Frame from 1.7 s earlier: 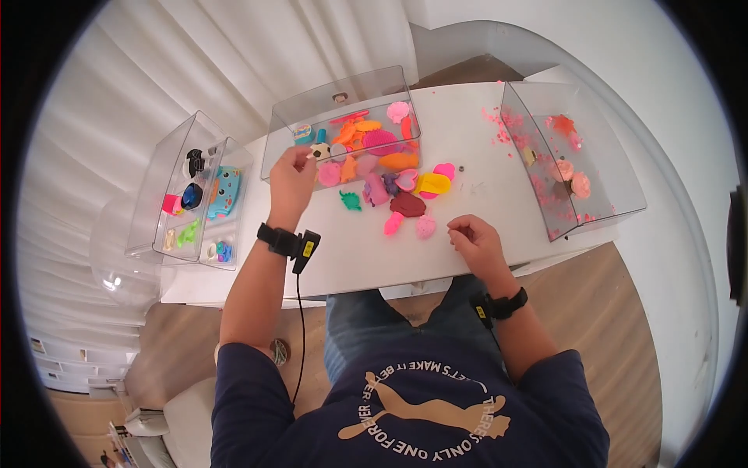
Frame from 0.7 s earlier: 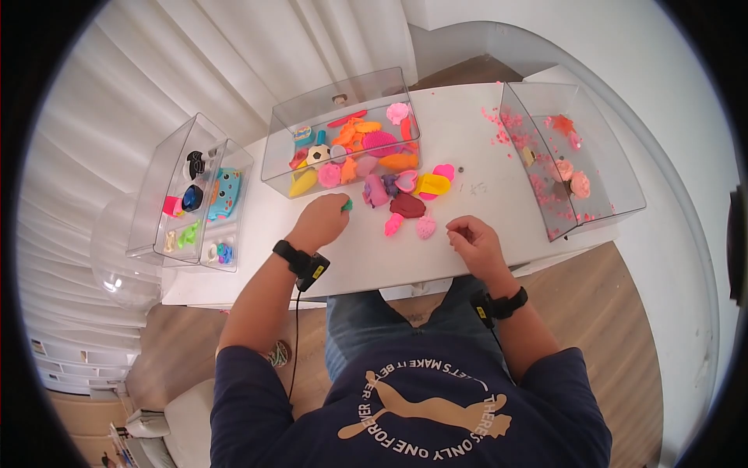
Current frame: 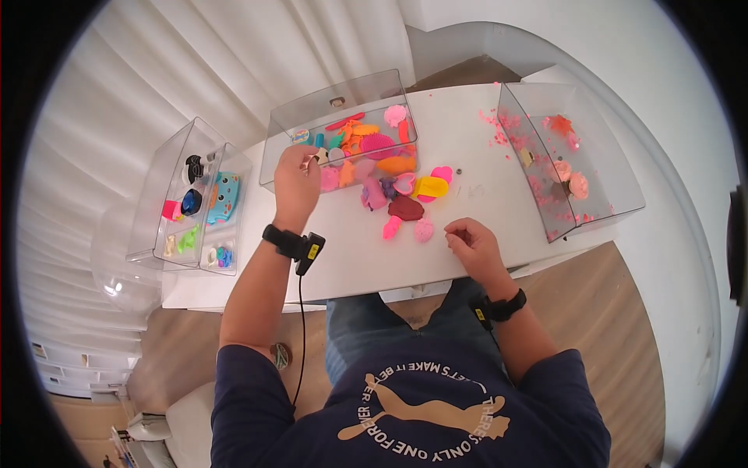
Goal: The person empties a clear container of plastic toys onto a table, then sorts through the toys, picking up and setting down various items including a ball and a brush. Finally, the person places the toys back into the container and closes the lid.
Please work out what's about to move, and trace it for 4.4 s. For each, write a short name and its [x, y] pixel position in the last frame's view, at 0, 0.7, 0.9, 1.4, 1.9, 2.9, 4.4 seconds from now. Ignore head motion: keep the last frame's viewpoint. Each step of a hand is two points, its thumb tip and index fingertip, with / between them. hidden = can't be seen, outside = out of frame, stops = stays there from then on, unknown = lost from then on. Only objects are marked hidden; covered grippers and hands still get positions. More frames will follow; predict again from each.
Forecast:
lilac pink cup-shaped toy: [373, 194] [375, 197] [369, 208] [336, 143] [351, 136] stops
small hot pink toy: [392, 227] [392, 227] [392, 227] [392, 227] [392, 227] [336, 136] hidden
left hand: [312, 161]/[314, 147] [378, 213]/[371, 185] [373, 218]/[368, 192] [349, 152]/[333, 128] [370, 197]/[360, 180] [344, 139]/[336, 126] [291, 263]/[278, 256]
right hand: [450, 238]/[447, 230] [448, 237]/[447, 232] [449, 238]/[446, 231] [448, 238]/[447, 232] [449, 239]/[446, 232] [449, 238]/[447, 233] [429, 195]/[421, 179]

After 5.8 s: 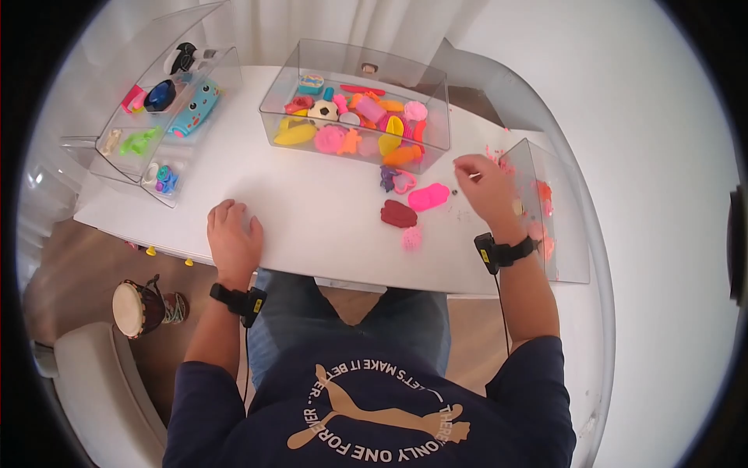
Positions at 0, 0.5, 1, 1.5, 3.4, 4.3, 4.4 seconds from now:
flat pink oblong toy: [428, 197] [422, 199] [427, 174] [394, 97] stops
right hand: [456, 175]/[455, 164] [441, 202]/[428, 191] [448, 184]/[442, 183] [431, 179]/[424, 160] [386, 189]/[385, 183] [405, 214]/[400, 196] [399, 223]/[392, 202]

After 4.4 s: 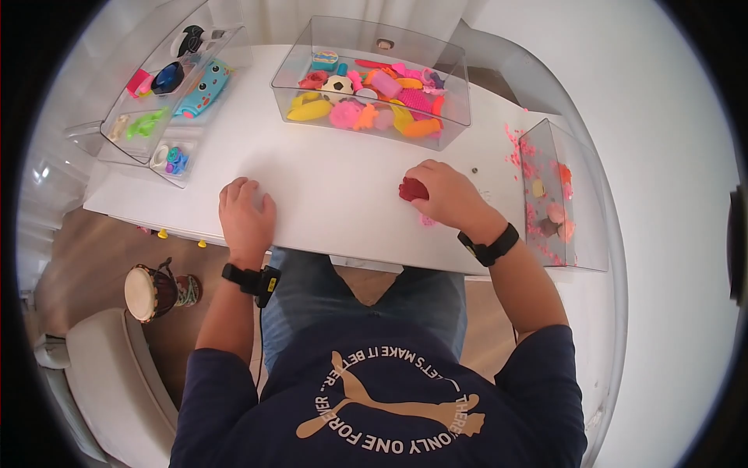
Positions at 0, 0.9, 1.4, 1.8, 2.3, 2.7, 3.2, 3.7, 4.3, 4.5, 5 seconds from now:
dark red oval mold: [413, 190] [413, 163] [427, 102] stops
light pink shell mold: [428, 219] [428, 219] [428, 219] [432, 215] [432, 207] [453, 72] hidden hidden hidden hidden hidden
left hand: [262, 196]/[254, 184] [264, 196]/[255, 184] [263, 196]/[255, 184] [262, 196]/[255, 184] [265, 198]/[256, 185] [264, 199]/[254, 185] [266, 199]/[256, 186] [252, 189]/[248, 185] [282, 74]/[270, 90] [287, 78]/[281, 81] [274, 98]/[272, 94]
right hand: [418, 200]/[411, 178] [409, 154]/[403, 145] [467, 105]/[465, 90] [438, 224]/[427, 205] [429, 212]/[434, 205] [455, 79]/[453, 68] [464, 102]/[476, 91] [461, 99]/[471, 100] [448, 95]/[454, 100] [451, 92]/[456, 100] [460, 118]/[465, 104]

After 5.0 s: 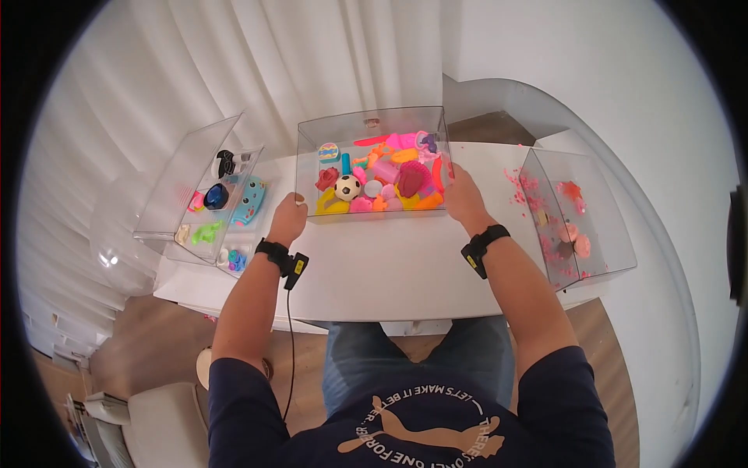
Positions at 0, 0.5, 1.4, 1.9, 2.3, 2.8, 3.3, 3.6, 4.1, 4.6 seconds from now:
large clear plastic container: [374, 165] [371, 172] [377, 170] [379, 169] [378, 162] [379, 147] stops
left hand: [302, 205]/[300, 201] [304, 192]/[300, 200] [302, 183]/[299, 184] [304, 181]/[300, 181] [306, 173]/[302, 174] [311, 154]/[306, 161] [315, 156]/[311, 167] [315, 158]/[314, 170] stops
right hand: [447, 183]/[449, 168] [454, 192]/[455, 170] [456, 191]/[460, 168] [457, 157]/[464, 155] [459, 168]/[458, 162] [454, 155]/[455, 158] [455, 157]/[456, 151] [454, 158]/[456, 153] [451, 162]/[453, 158] [454, 158]/[458, 163]

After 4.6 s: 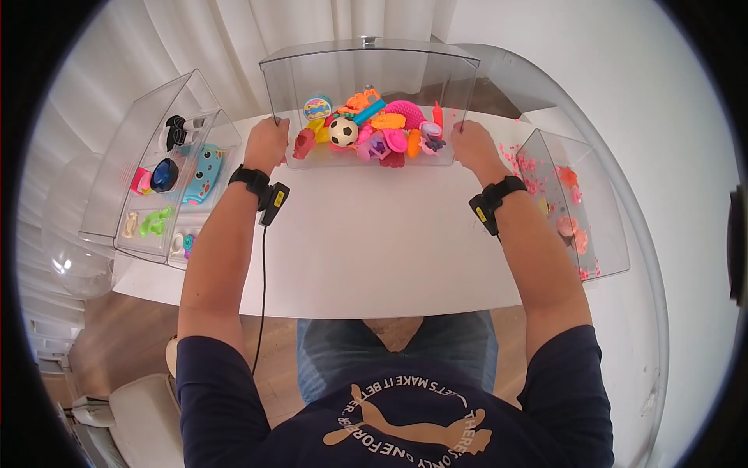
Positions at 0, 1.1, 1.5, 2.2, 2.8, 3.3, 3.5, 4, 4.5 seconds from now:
coral red animal mold: [304, 144] [304, 144] [304, 144] [335, 191] [327, 233] stops
teal blue stick toy: [369, 112] [369, 112] [369, 112] [369, 112] [369, 112] [369, 112] [431, 142] [425, 167] [411, 196]
orange animal-shaped mold: [358, 103] [358, 103] [358, 103] [358, 103] [358, 103] [375, 125] [379, 127] [385, 146] [382, 174]
left hand: [286, 119]/[284, 139] [289, 149]/[280, 166] [295, 172]/[285, 171] [326, 201]/[328, 187] [344, 188]/[338, 180] [372, 148]/[361, 120] [375, 150]/[366, 123] [377, 165]/[375, 148] [369, 191]/[370, 172]
right hand: [454, 129]/[456, 134] [459, 180]/[464, 175] [473, 250]/[466, 244] [468, 266]/[467, 259] [465, 265]/[465, 260] stops

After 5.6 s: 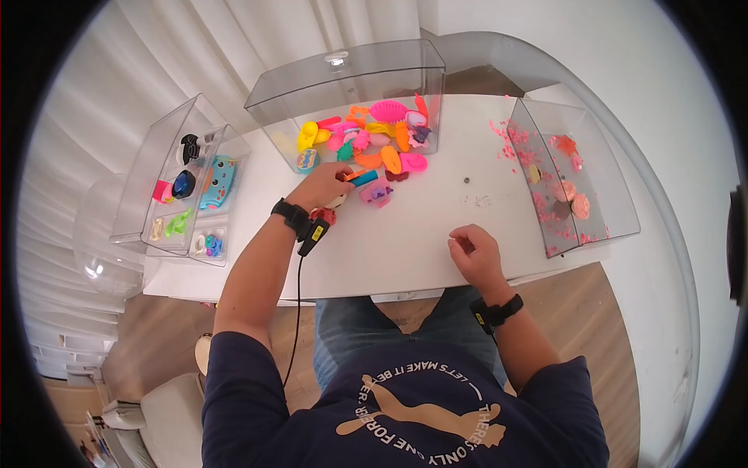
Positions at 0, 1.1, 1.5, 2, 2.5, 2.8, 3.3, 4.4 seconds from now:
yellow banana-shaped toy: [307, 136] [307, 136] [316, 137] [325, 138] [324, 156] [322, 170] [315, 182] [302, 182]
red stick toy: [328, 122] [328, 122] [328, 122] [339, 125] [335, 152] [333, 167] [328, 179] [324, 179]
orange animal-shaped mold: [352, 175] [365, 172] stops
left hand: [353, 189]/[350, 178] [356, 177]/[350, 174] [325, 137]/[315, 120] [326, 145]/[322, 129] [328, 162]/[326, 152] [325, 174]/[322, 164] [315, 190]/[313, 177] [298, 259]/[284, 246]
right hand: [452, 243]/[454, 238] [452, 244]/[454, 238] [451, 245]/[453, 239] [452, 245]/[454, 238] [451, 245]/[453, 239] [451, 245]/[453, 239] [450, 247]/[451, 241] [379, 129]/[384, 105]

